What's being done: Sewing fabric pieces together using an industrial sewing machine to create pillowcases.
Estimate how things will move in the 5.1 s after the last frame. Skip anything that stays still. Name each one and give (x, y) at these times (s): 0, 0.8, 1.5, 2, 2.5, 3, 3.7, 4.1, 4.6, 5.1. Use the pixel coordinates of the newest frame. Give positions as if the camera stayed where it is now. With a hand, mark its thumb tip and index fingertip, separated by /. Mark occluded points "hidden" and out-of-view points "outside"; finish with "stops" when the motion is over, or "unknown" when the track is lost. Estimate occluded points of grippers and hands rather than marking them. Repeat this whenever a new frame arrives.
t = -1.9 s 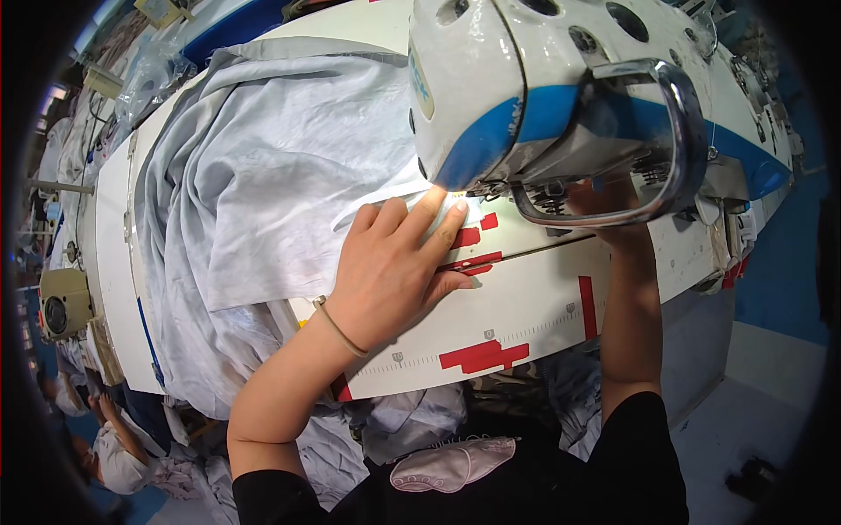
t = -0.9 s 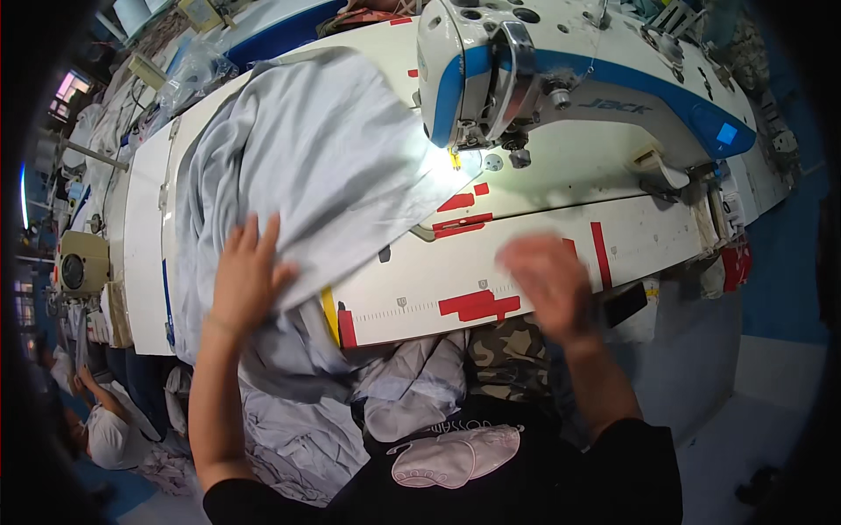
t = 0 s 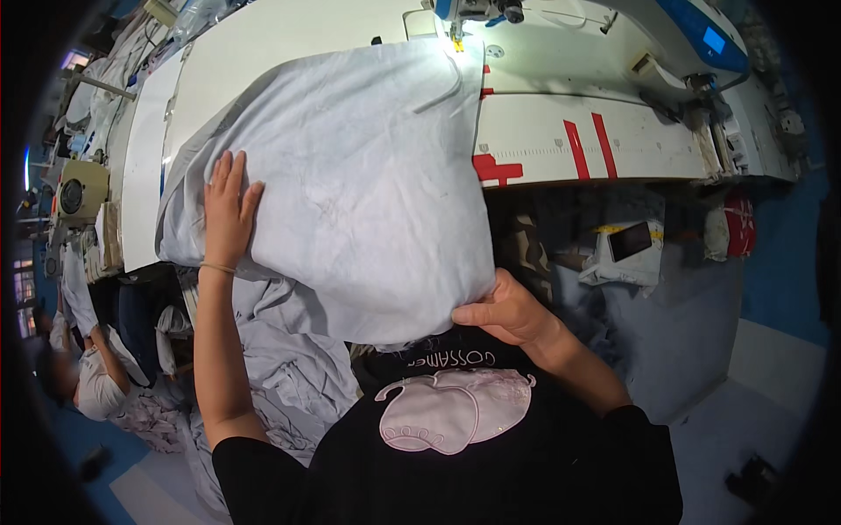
light gray fabric piece: (352, 197) (361, 208) (372, 196) (381, 179) (389, 149) (376, 118) (363, 149) (356, 222) (362, 186) (363, 199)
left hand: (258, 185)/(243, 152) (261, 183)/(262, 155) (481, 308)/(483, 304) (425, 163)/(432, 114) (427, 128)/(429, 67) (420, 76)/(414, 27) (259, 197)/(249, 178) (193, 100)/(194, 97) (227, 128)/(222, 124) (236, 182)/(235, 181)
right hand: (454, 315)/(431, 277) (467, 333)/(459, 318) (494, 273)/(482, 260) (514, 289)/(496, 282) (510, 261)/(503, 255) (507, 191)/(492, 185) (477, 247)/(481, 207) (486, 399)/(457, 326) (505, 244)/(510, 209) (469, 304)/(461, 279)

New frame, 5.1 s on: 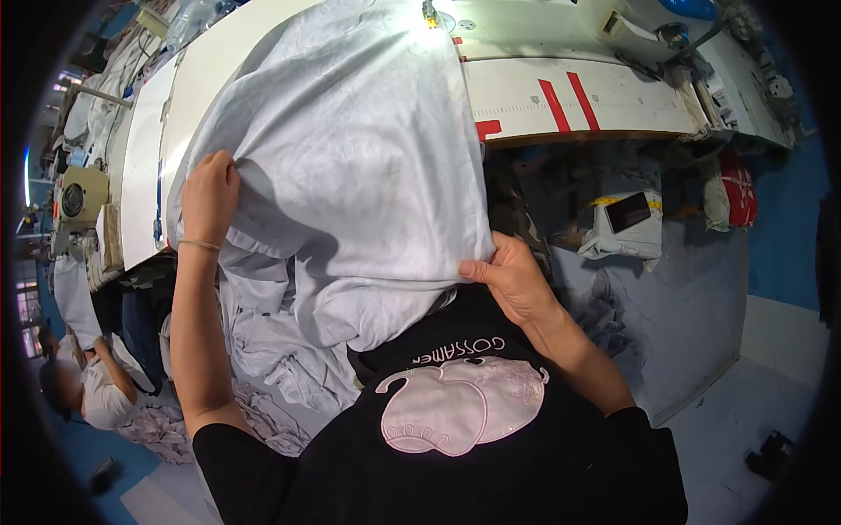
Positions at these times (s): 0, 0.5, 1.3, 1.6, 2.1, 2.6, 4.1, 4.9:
light gray fabric piece: (348, 171) (356, 164) (324, 166) (327, 173) (357, 138) (359, 99) (340, 95) (324, 96)
left hand: (228, 168)/(227, 167) (233, 161)/(232, 156) (389, 265)/(388, 262) (413, 280)/(414, 268) (282, 160)/(273, 157) (278, 105)/(273, 104) outside outside
right hand: (461, 268)/(451, 245) (466, 298)/(455, 281) (436, 360)/(439, 347) (467, 256)/(456, 238) (505, 262)/(488, 256) (484, 235)/(478, 231) (502, 111)/(471, 86) (505, 142)/(500, 141)

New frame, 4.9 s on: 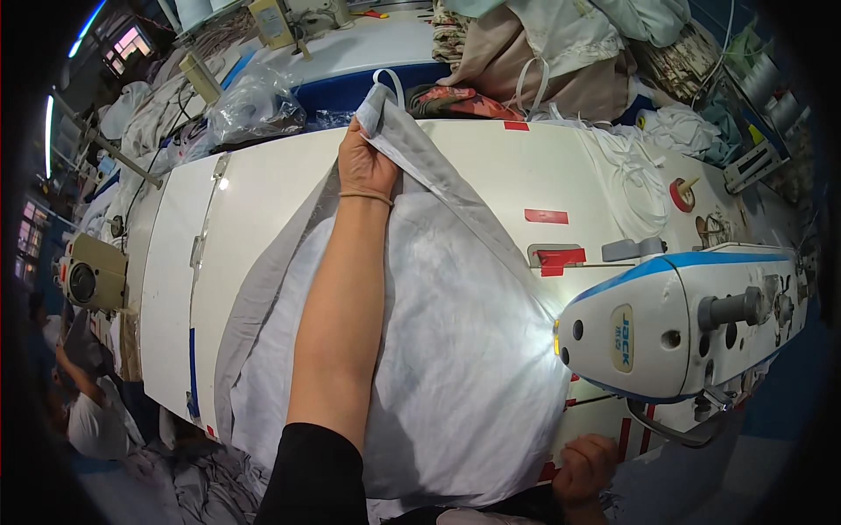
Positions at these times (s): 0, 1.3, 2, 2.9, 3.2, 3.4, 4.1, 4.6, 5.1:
light gray fabric piece: (401, 335) (411, 327) (398, 349) (406, 337) (393, 338) (390, 338) (403, 427) (404, 453) (407, 435)
left hand: (369, 117)/(371, 91) (449, 165)/(470, 155) (375, 199)/(370, 194) (410, 278)/(376, 185) (409, 277)/(377, 175) (396, 244)/(380, 168) (292, 417)/(283, 407) (230, 249)/(233, 232) (320, 420)/(312, 415)
right hand: (570, 457)/(566, 456) (571, 458)/(566, 456) (566, 461)/(562, 460) (571, 467)/(566, 467) (572, 464)/(566, 465) (570, 460)/(567, 459) (476, 492)/(486, 451) outside (491, 470)/(490, 451)

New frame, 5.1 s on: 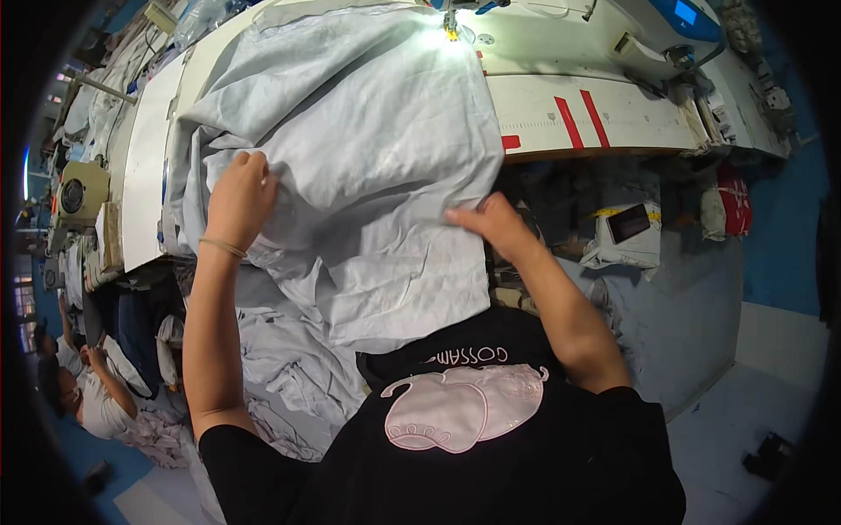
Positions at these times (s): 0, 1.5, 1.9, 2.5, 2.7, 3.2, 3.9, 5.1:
light gray fabric piece: (348, 171) (363, 175) (356, 135) (362, 92) (366, 88) (358, 85) (327, 148) (339, 167)
left hand: (266, 171)/(259, 169) (489, 304)/(497, 298) (310, 169)/(300, 157) (324, 87)/(319, 82) (322, 68)/(316, 65) (319, 37)/(315, 36) (245, 182)/(235, 176) (275, 182)/(267, 182)
right hand: (453, 221)/(449, 207) (511, 257)/(506, 248) (512, 275)/(500, 272) (512, 207)/(505, 207) (512, 177)/(501, 174) (495, 109)/(485, 107) (474, 235)/(470, 206) (443, 235)/(438, 223)

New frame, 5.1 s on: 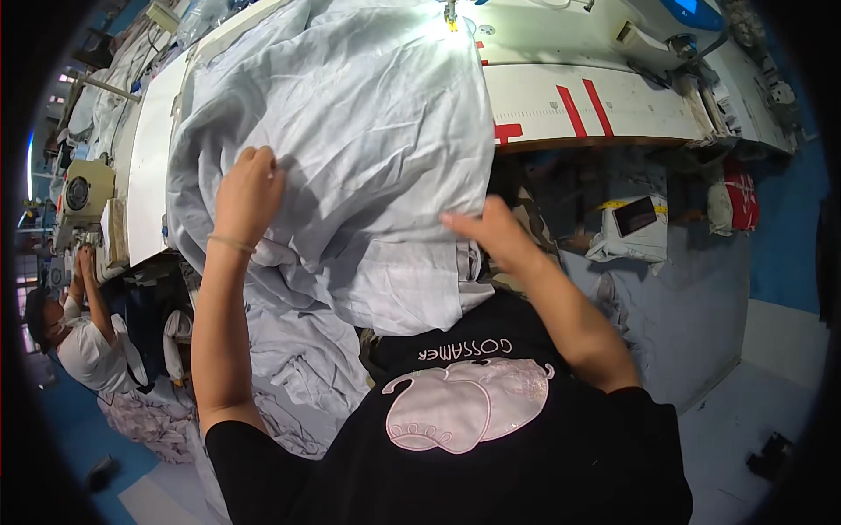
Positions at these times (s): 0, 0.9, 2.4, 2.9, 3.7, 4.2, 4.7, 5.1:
light gray fabric piece: (342, 157) (349, 163) (351, 85) (350, 80) (331, 84) (314, 99) (295, 97) (315, 126)
left hand: (278, 174)/(270, 174) (458, 325)/(463, 315) (306, 81)/(304, 72) (305, 46)/(304, 38) outside (210, 48)/(213, 39) (181, 62)/(190, 53) (210, 50)/(211, 50)
right hand: (446, 225)/(441, 214) (483, 305)/(483, 298) (510, 206)/(505, 203) (503, 129)/(489, 121) (501, 96)/(485, 92) (497, 92)/(486, 89) (503, 97)/(490, 92) (513, 101)/(493, 86)

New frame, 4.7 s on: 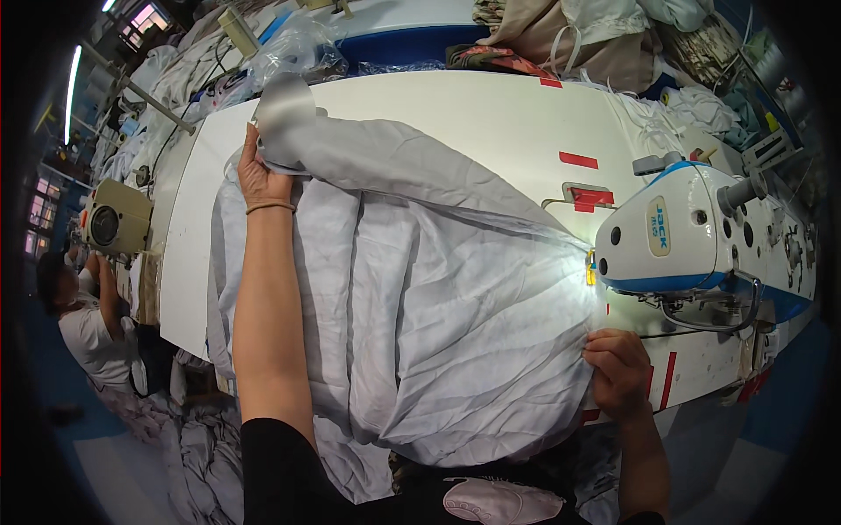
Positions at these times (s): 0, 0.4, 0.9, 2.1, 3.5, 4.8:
light gray fabric piece: (394, 302) (405, 316) (426, 370) (427, 388) (444, 327) (439, 293)
left hand: (246, 129)/(258, 121) (284, 151)/(286, 145) (314, 303)/(309, 302) (478, 494)/(485, 488) (381, 356)/(387, 342) (410, 155)/(403, 148)
right hand: (599, 359)/(591, 358) (605, 370)/(597, 358) (495, 466)/(501, 411) (501, 483)/(497, 483) (532, 481)/(527, 482) (596, 335)/(587, 336)

